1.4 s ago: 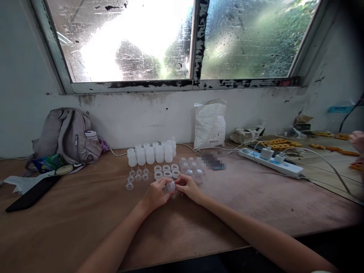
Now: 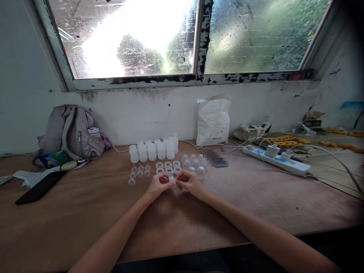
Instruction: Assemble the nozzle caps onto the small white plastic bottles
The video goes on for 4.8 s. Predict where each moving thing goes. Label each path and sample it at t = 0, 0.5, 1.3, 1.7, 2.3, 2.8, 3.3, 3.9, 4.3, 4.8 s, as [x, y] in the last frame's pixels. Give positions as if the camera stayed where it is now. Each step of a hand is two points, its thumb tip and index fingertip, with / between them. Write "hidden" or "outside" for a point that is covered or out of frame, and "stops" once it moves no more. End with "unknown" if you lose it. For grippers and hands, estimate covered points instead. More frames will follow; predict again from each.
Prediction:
clear silicone nozzle: [173, 180] [174, 178] [174, 177] [173, 176] [171, 174] [154, 165] [143, 173] [139, 177] [140, 178] hidden
left hand: [176, 183]/[173, 178] [176, 181]/[174, 175] [177, 184]/[173, 171] [175, 182]/[173, 171] [170, 178]/[170, 171] [156, 166]/[157, 161] [148, 177]/[148, 173] [141, 182]/[142, 175] [141, 181]/[141, 176] [148, 178]/[151, 174]
right hand: [175, 182]/[178, 181] [176, 180]/[176, 178] [179, 175]/[176, 172] [177, 177]/[174, 172] [177, 175]/[177, 169] [177, 184]/[171, 178] [176, 184]/[171, 182] [176, 183]/[171, 182] [176, 183]/[171, 181] [178, 160]/[174, 158]

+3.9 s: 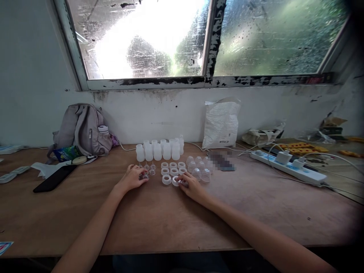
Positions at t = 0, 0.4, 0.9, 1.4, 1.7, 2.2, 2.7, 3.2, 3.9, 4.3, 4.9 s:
small white plastic bottle: [181, 146] [181, 146] [181, 146] [181, 146] [182, 147] [181, 162] [178, 183] [176, 186] [181, 193] [177, 183] [181, 188]
clear dome cap: hidden hidden hidden hidden [187, 139] [191, 147] [188, 173] [188, 179] [192, 182] [189, 178] [192, 180]
white plastic screw collar: hidden hidden hidden hidden [185, 142] [188, 152] [185, 177] [183, 183] [187, 187] [184, 180] [187, 183]
left hand: [147, 180]/[148, 173] [146, 179]/[147, 175] [154, 176]/[157, 173] [160, 182]/[164, 180] [161, 182]/[165, 180] [175, 186]/[169, 166] [177, 191]/[175, 179] [172, 193]/[174, 181] [182, 206]/[182, 197] [171, 188]/[173, 177] [179, 199]/[180, 190]
right hand: [181, 183]/[176, 182] [181, 184]/[176, 182] [184, 161]/[180, 159] [184, 137]/[182, 132] [185, 138]/[186, 135] [191, 140]/[190, 142] [181, 167]/[187, 175] [183, 174]/[185, 181] [190, 175]/[193, 183] [183, 169]/[187, 181] [188, 170]/[196, 181]

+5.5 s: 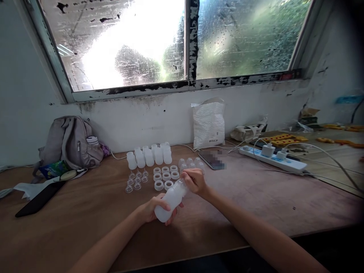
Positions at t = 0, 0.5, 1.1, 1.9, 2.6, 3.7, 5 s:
small white plastic bottle: [166, 207] [162, 198] [164, 200] [166, 204] [168, 199] [165, 214] [160, 195]
clear dome cap: [181, 187] [205, 158] [206, 175] [202, 178] stops
white plastic screw collar: [175, 195] [168, 182] [171, 183] [173, 187] [175, 188] [175, 195] [172, 176]
clear silicone nozzle: [179, 190] [171, 176] [173, 177] [175, 181] [177, 186] [178, 191] [175, 175]
left hand: [167, 211]/[181, 207] [165, 198]/[174, 193] [169, 201]/[175, 195] [171, 206]/[176, 199] [174, 210]/[173, 198] [167, 222]/[176, 217] [166, 197]/[170, 194]
right hand: [185, 172]/[186, 182] [203, 159]/[202, 156] [207, 177]/[206, 171] [169, 182]/[170, 185] [168, 185]/[176, 191] [168, 190]/[175, 197] [171, 181]/[169, 173]

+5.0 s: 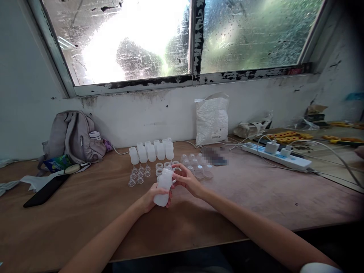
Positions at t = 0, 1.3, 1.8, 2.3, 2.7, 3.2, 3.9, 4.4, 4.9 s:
small white plastic bottle: [163, 189] [165, 190] [146, 170] [163, 172] [157, 175] [173, 147] [177, 147] [175, 146] [173, 147]
white plastic screw collar: [175, 171] [177, 165] [165, 194] [164, 195] [164, 195] [164, 195] [165, 193] [165, 192] [161, 187]
clear silicone nozzle: [178, 170] [179, 163] [165, 191] [164, 192] [164, 192] [164, 192] [165, 190] [165, 190] [162, 187]
left hand: [168, 191]/[173, 188] [170, 192]/[174, 187] [146, 167]/[149, 165] [158, 175]/[156, 163] [151, 170]/[155, 167] [159, 176]/[160, 170] [169, 201]/[168, 189] [169, 202]/[168, 189] [165, 192]/[165, 184]
right hand: [174, 176]/[172, 168] [179, 166]/[178, 163] [166, 197]/[163, 183] [162, 174]/[162, 158] [162, 168]/[165, 161] [179, 139]/[182, 138] [177, 147]/[177, 139] [175, 149]/[175, 138] [173, 168]/[170, 162]

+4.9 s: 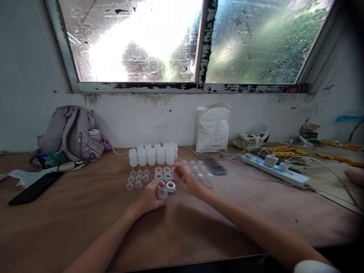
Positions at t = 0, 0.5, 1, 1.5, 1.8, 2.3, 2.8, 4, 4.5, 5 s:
white plastic screw collar: [162, 193] [164, 188] [164, 194] [164, 196] [165, 196] [163, 191] [164, 193] [167, 195] [167, 191] [170, 194]
left hand: [165, 199]/[165, 190] [168, 194]/[167, 183] [168, 200]/[169, 189] [168, 201]/[170, 191] [168, 201]/[170, 190] [169, 197]/[163, 186] [169, 201]/[164, 191] [172, 203]/[168, 191] [171, 200]/[169, 185] [171, 205]/[171, 187]
right hand: [175, 174]/[172, 167] [170, 193]/[169, 187] [169, 195]/[170, 194] [171, 198]/[173, 195] [169, 196]/[172, 193] [168, 191]/[168, 189] [169, 195]/[168, 194] [168, 195]/[170, 192] [171, 189]/[171, 186] [168, 200]/[169, 191]

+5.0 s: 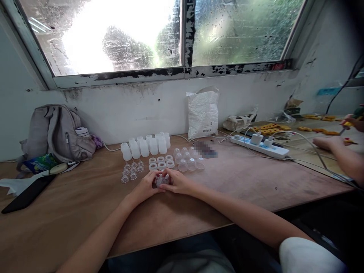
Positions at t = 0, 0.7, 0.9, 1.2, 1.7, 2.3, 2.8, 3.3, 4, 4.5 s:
white plastic screw collar: [163, 181] [174, 172] [173, 171] [173, 171] [173, 172] [173, 172] [173, 172] [173, 172] hidden hidden
clear silicone nozzle: [159, 181] [146, 169] [140, 168] [139, 171] [139, 173] hidden hidden hidden [140, 174] [140, 174]
white plastic bottle with cap: [163, 140] [163, 140] [163, 140] [163, 140] [163, 140] [163, 140] [164, 139] [158, 172] [160, 183] [155, 189]
left hand: [165, 191]/[164, 174] [151, 169]/[151, 166] [145, 168]/[144, 166] [144, 174]/[142, 170] [143, 174]/[143, 166] [152, 176]/[155, 171] [152, 174]/[155, 166] [154, 179]/[155, 167] [161, 193]/[162, 189] [150, 195]/[159, 198]
right hand: [162, 187]/[162, 179] [175, 175]/[171, 168] [176, 175]/[170, 169] [176, 175]/[170, 170] [174, 173]/[171, 170] [161, 138]/[161, 128] [163, 139]/[164, 131] [166, 159]/[169, 164] [168, 164]/[176, 174] [171, 173]/[179, 181]

